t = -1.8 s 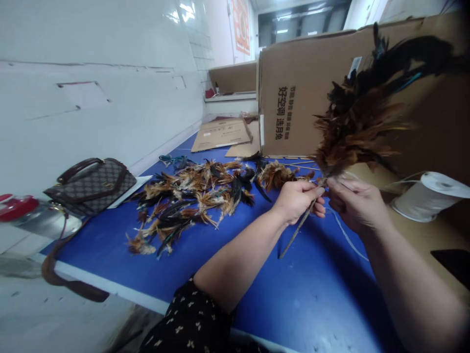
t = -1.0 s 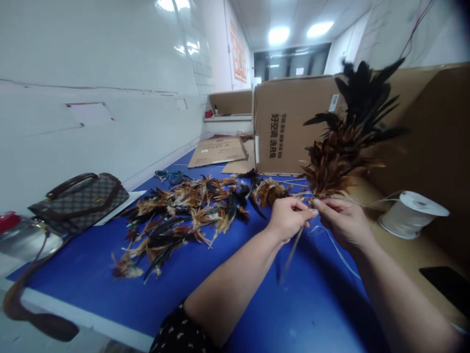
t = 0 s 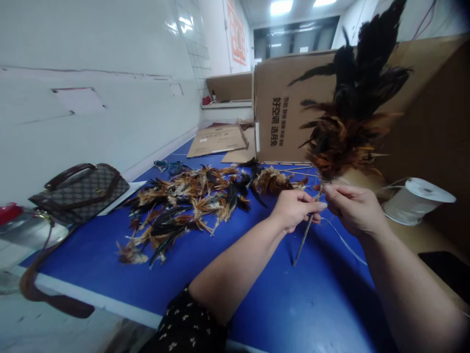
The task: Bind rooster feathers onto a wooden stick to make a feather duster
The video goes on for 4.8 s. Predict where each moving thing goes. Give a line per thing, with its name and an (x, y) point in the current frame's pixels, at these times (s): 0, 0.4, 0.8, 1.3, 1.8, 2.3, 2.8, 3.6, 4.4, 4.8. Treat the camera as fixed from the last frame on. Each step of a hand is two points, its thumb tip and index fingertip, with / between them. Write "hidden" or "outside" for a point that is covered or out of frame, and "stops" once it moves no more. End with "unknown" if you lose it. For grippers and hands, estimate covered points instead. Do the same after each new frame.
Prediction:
feather duster on wooden stick: (345, 137) (364, 145) (361, 138) (357, 136) (358, 141) (346, 136) (354, 137) (355, 142) stops
white binding string: (342, 239) (342, 240) (343, 241) (346, 246) (340, 241) (340, 243) (340, 242) (348, 252) (346, 251) (325, 189)
left hand: (337, 201)/(315, 206) (336, 205)/(321, 211) (340, 206)/(323, 210) (344, 204)/(327, 211) (339, 202)/(314, 206) (341, 208)/(327, 212) (339, 202)/(322, 210) (343, 208)/(323, 212) (339, 204)/(333, 212) (343, 208)/(319, 207)
right hand: (324, 187)/(320, 196) (326, 187)/(323, 192) (326, 186)/(324, 192) (334, 183)/(329, 189) (327, 185)/(322, 190) (332, 186)/(323, 191) (329, 185)/(323, 191) (329, 187)/(327, 194) (333, 189)/(329, 193) (329, 189)/(328, 196)

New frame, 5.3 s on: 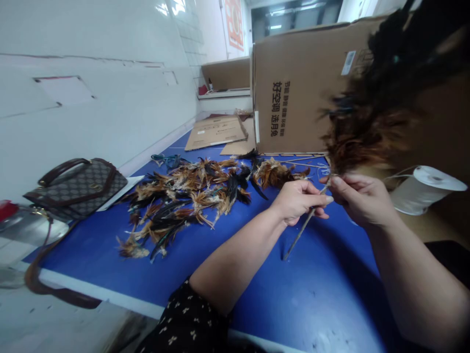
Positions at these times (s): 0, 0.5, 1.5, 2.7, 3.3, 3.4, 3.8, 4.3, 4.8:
feather duster on wooden stick: (361, 129) (364, 135) (357, 137) (365, 130) (363, 127) (359, 125) (356, 133) (368, 126) (352, 167)
white binding string: (328, 181) (349, 227) (325, 187) (336, 236) (337, 237) (337, 237) (328, 230) (346, 182) (306, 185)
left hand: (346, 196)/(319, 198) (341, 190)/(326, 196) (339, 188)/(320, 192) (334, 182)/(323, 190) (335, 182)/(333, 191) (335, 182)/(328, 190) (335, 177)/(317, 185) (336, 181)/(333, 187) (299, 182)/(303, 172)
right hand: (331, 180)/(327, 187) (333, 182)/(337, 193) (330, 179)/(337, 192) (331, 179)/(328, 185) unknown

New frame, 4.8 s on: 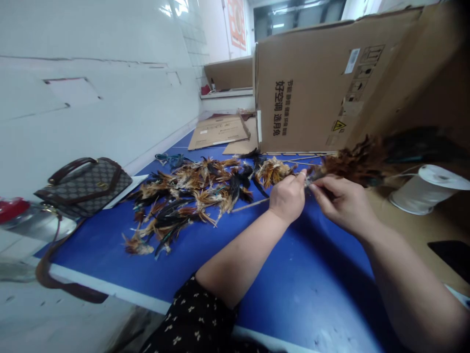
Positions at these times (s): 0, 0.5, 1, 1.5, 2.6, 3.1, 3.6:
feather duster on wooden stick: (356, 165) (378, 173) (342, 161) (350, 164) (330, 160) (328, 163) (344, 162)
white binding string: (309, 183) (324, 190) (309, 180) (310, 183) (301, 209) (322, 221) (314, 190)
left hand: (302, 181)/(306, 171) (322, 192)/(321, 192) (302, 179)/(305, 185) (307, 184)/(308, 189) (294, 182)/(297, 181) (297, 186)/(297, 182) (316, 206)/(305, 209)
right hand: (311, 188)/(311, 192) (325, 181)/(322, 185) (313, 191)/(317, 208) (315, 179)/(316, 189) (305, 191)/(309, 198) (303, 192)/(307, 198) (321, 175)/(322, 192)

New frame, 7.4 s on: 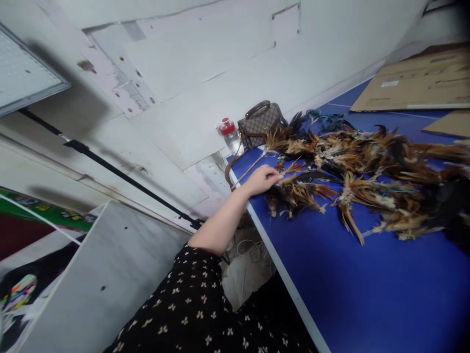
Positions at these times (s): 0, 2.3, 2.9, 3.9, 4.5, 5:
left hand: (281, 177)/(280, 179) outside outside outside outside outside

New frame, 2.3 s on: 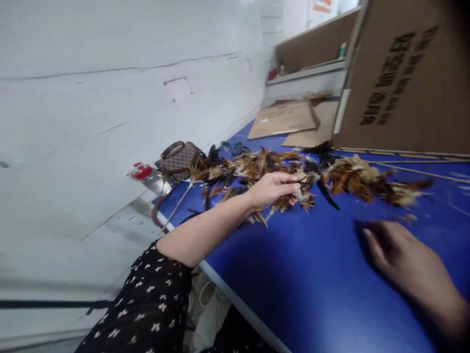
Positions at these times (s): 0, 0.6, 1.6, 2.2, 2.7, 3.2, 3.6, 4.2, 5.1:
small bunch of feathers: (301, 191) (350, 228) (348, 238) (303, 197) (307, 201) (336, 224) (330, 229) (330, 235) (328, 234)
left hand: (304, 187)/(297, 191) (343, 224)/(342, 219) (340, 234)/(346, 235) (301, 197)/(304, 196) (311, 203)/(310, 197) (343, 227)/(339, 216) (336, 217)/(335, 221) (350, 235)/(344, 238) (346, 234)/(338, 227)

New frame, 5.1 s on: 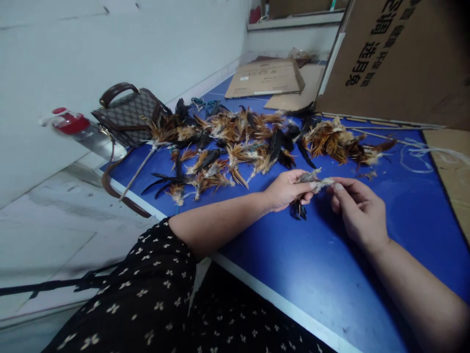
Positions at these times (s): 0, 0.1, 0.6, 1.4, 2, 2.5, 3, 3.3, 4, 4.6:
left hand: (325, 186)/(316, 182) (325, 187)/(317, 183) (322, 182)/(314, 181) (321, 181)/(316, 180) (321, 184)/(315, 186) (322, 189)/(319, 192) (317, 184)/(314, 187) (316, 184)/(312, 187) (315, 186)/(311, 189) (318, 191)/(317, 193)
right hand: (333, 185)/(328, 181) (326, 188)/(326, 185) (333, 183)/(333, 189) (325, 186)/(328, 190) (326, 186)/(335, 187) (327, 187)/(333, 186) (323, 189)/(323, 186) (316, 191)/(318, 193) unknown

